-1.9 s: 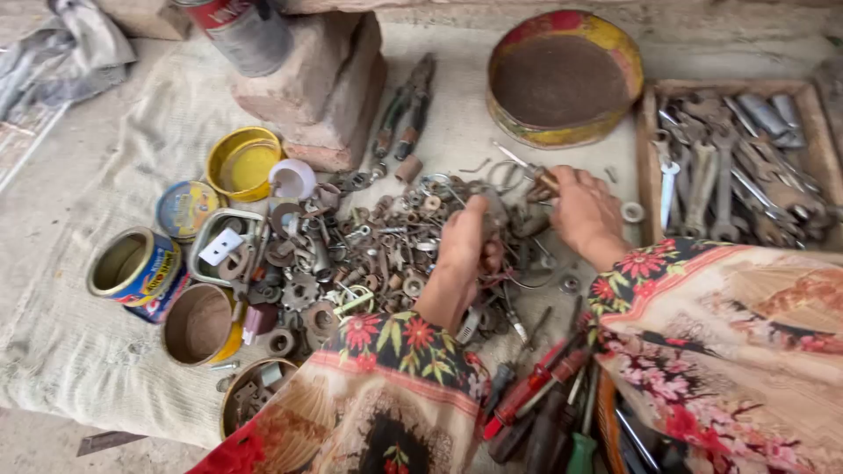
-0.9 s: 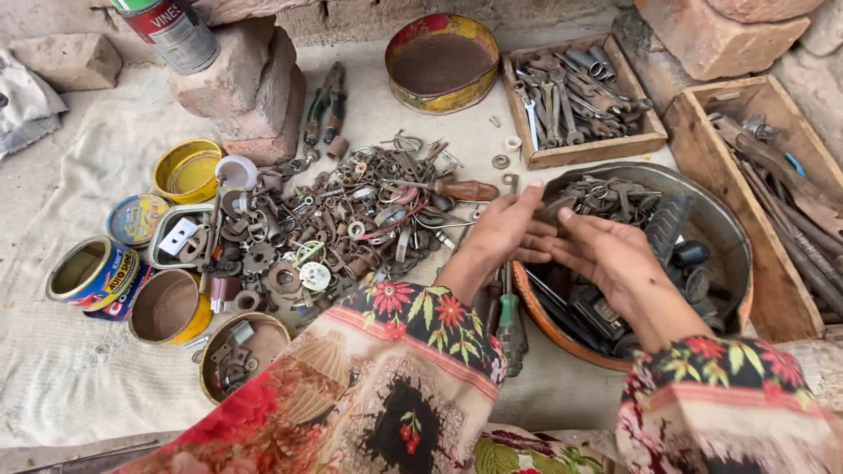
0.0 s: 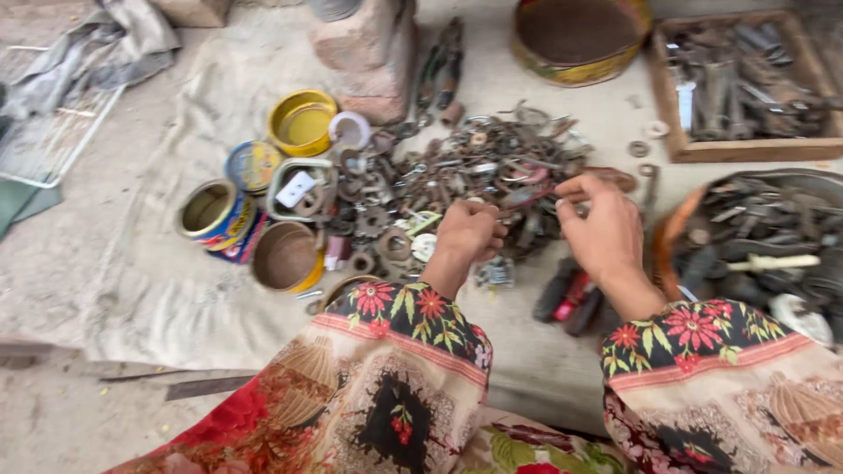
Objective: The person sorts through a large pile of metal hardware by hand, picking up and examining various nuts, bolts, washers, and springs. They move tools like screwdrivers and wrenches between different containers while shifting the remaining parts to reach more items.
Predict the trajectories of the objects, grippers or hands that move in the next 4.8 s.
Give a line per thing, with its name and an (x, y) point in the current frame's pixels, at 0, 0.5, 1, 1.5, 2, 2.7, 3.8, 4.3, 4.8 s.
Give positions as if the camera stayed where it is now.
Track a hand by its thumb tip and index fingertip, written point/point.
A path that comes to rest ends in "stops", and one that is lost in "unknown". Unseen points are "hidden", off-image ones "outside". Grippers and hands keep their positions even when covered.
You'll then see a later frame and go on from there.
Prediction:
small black rubber piece: hidden (536, 218) (519, 245) (422, 281) hidden hidden hidden (406, 203) (372, 192)
pile of small metal hardware: (474, 178) (474, 178) (474, 178) (474, 178) (474, 178) (474, 178) (474, 178) (474, 178) (445, 183)
left hand: (493, 211)/(500, 214) (394, 204)/(399, 212) (431, 285)/(420, 259) (394, 244)/(380, 231) (442, 236)/(433, 221) (404, 235)/(396, 230) (403, 214)/(384, 227) (416, 201)/(399, 207) (377, 194)/(361, 200)
right hand: (563, 202)/(563, 191) (510, 220)/(528, 213) (507, 241)/(511, 233) (427, 292)/(427, 271) (513, 238)/(517, 227) (528, 235)/(526, 228) (455, 253)/(452, 251) (462, 207)/(456, 204) (384, 192)/(371, 167)

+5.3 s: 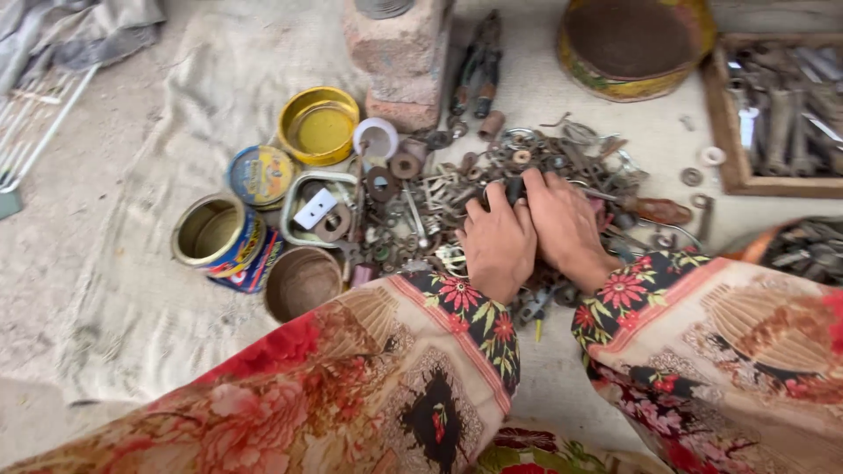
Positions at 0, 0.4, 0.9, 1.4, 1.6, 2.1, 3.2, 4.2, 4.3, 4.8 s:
long gray tubular socket: hidden (564, 204) (638, 199) (833, 118) outside outside hidden outside stops
small black rubber piece: (511, 190) (491, 183) (564, 194) (755, 152) (779, 114) (742, 144) hidden hidden hidden hidden
left hand: (523, 202)/(500, 192) (499, 190)/(476, 193) (582, 194)/(557, 202) (795, 141)/(736, 150) (824, 97)/(770, 115) (779, 132)/(735, 153) (755, 259)/(733, 241) (535, 194)/(531, 190) (534, 196)/(531, 191) (521, 189)/(522, 184)
right hand: (521, 202)/(531, 184) (559, 206)/(565, 191) (658, 191)/(661, 177) outside outside (842, 104)/outside outside (596, 216)/(600, 198) (593, 216)/(600, 197) (619, 175)/(611, 181)

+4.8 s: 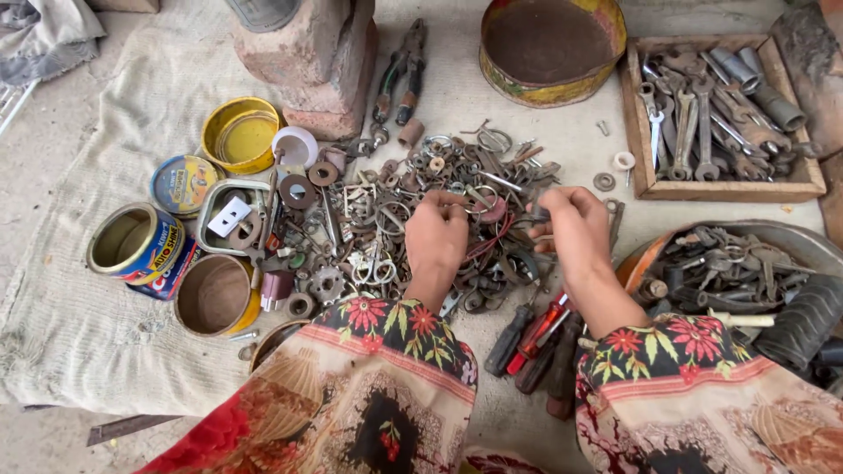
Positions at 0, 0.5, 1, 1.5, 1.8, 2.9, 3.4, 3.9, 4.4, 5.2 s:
short rusty socket: (411, 132) (413, 124) (432, 120) (660, 189) (804, 206) (723, 89) (726, 91) (729, 93) (732, 95) hidden
short dark socket: (537, 211) (506, 148) (532, 152) (661, 210) hidden hidden hidden hidden hidden hidden
left hand: (453, 209)/(458, 204) (418, 139)/(400, 130) (443, 129)/(423, 144) (668, 192)/(618, 204) (793, 200)/(754, 199) (734, 78)/(660, 84) (732, 120)/(712, 85) (736, 108)/(728, 86) (729, 115)/(714, 86) (458, 246)/(455, 232)
right hand: (548, 196)/(543, 200) (511, 135)/(506, 144) (541, 141)/(530, 148) (675, 181)/(650, 187) (788, 178)/(762, 183) (764, 113)/(763, 101) (748, 118)/(749, 85) (751, 96)/(758, 92) (765, 133)/(775, 117) (502, 282)/(497, 272)

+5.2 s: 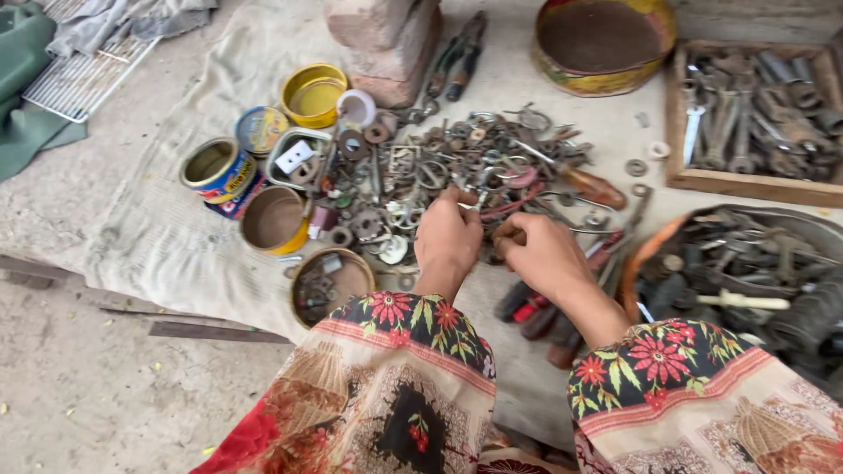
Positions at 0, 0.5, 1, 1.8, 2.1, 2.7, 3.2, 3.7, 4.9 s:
rusty metal sleeve: hidden hidden hidden hidden hidden (453, 163) (435, 159) (410, 170) hidden
large rusty washer: (375, 133) (375, 133) (379, 136) (451, 147) (459, 155) (443, 168) stops
left hand: (469, 212)/(469, 202) (377, 173)/(362, 158) (363, 152)/(349, 130) (397, 176)/(394, 170) (409, 160)/(398, 165) (407, 163)/(407, 153) (339, 124)/(353, 139) (368, 156)/(344, 155) (358, 160)/(348, 155)
right hand: (501, 246)/(500, 240) (415, 207)/(417, 204) (390, 158)/(391, 128) (457, 167)/(474, 165) (466, 158)/(483, 165) (450, 154)/(464, 156) (444, 143)/(428, 143) (398, 145)/(399, 159) (413, 157)/(415, 150)

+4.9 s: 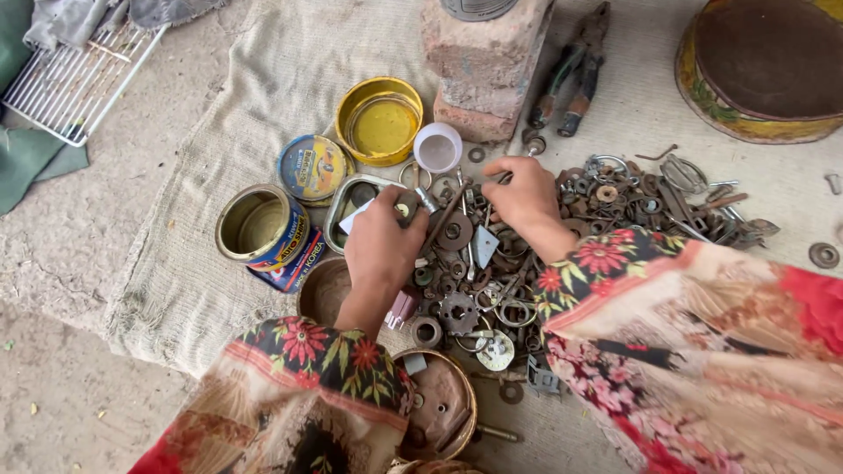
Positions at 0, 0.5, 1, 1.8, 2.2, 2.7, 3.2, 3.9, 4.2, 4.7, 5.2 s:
rusty metal sleeve: hidden (534, 205) (610, 229) (770, 331) hidden hidden hidden hidden hidden hidden hidden
gray metal fitting: (403, 211) (467, 179) (501, 171) (762, 307) outside outside outside hidden hidden hidden hidden
left hand: (426, 209)/(407, 197) (481, 184)/(467, 166) (513, 182)/(497, 160) (842, 335)/(797, 280) outside outside outside outside outside outside (508, 323)/(509, 309)
right hand: (488, 189)/(487, 174) (512, 190)/(517, 187) (606, 208)/(596, 206) (783, 275)/(772, 279) outside outside outside outside outside outside (692, 303)/(703, 289)

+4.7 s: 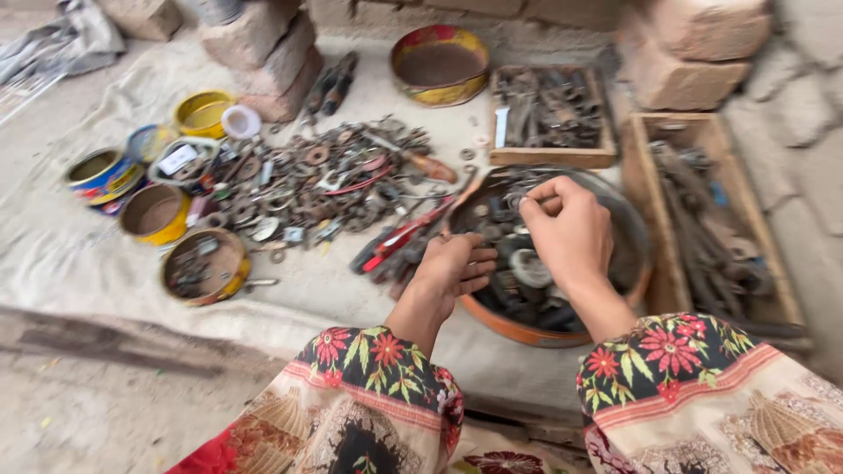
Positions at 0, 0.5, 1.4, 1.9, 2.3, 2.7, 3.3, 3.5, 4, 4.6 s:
small chrome socket: hidden hidden (259, 137) (279, 153) (295, 167) (304, 172) (393, 196) (453, 202) (592, 160) (616, 90)
pink round disc: hidden (405, 157) hidden hidden hidden (416, 181) (505, 181) hidden hidden hidden
left hand: (474, 238)/(481, 240) (313, 204)/(324, 208) (273, 164)/(273, 165) (271, 144)/(276, 156) (311, 163)/(321, 175) (317, 167)/(327, 180) (397, 194)/(408, 205) (456, 194)/(465, 210) (556, 156)/(561, 179) (587, 118)/(583, 106)
right hand: (527, 203)/(535, 202) (408, 178)/(417, 173) (294, 165)/(286, 146) (284, 147)/(293, 145) (365, 149)/(374, 148) (418, 185)/(429, 182) (517, 173)/(528, 178) (516, 182)/(516, 180) (609, 172)/(606, 177) (617, 105)/(632, 105)

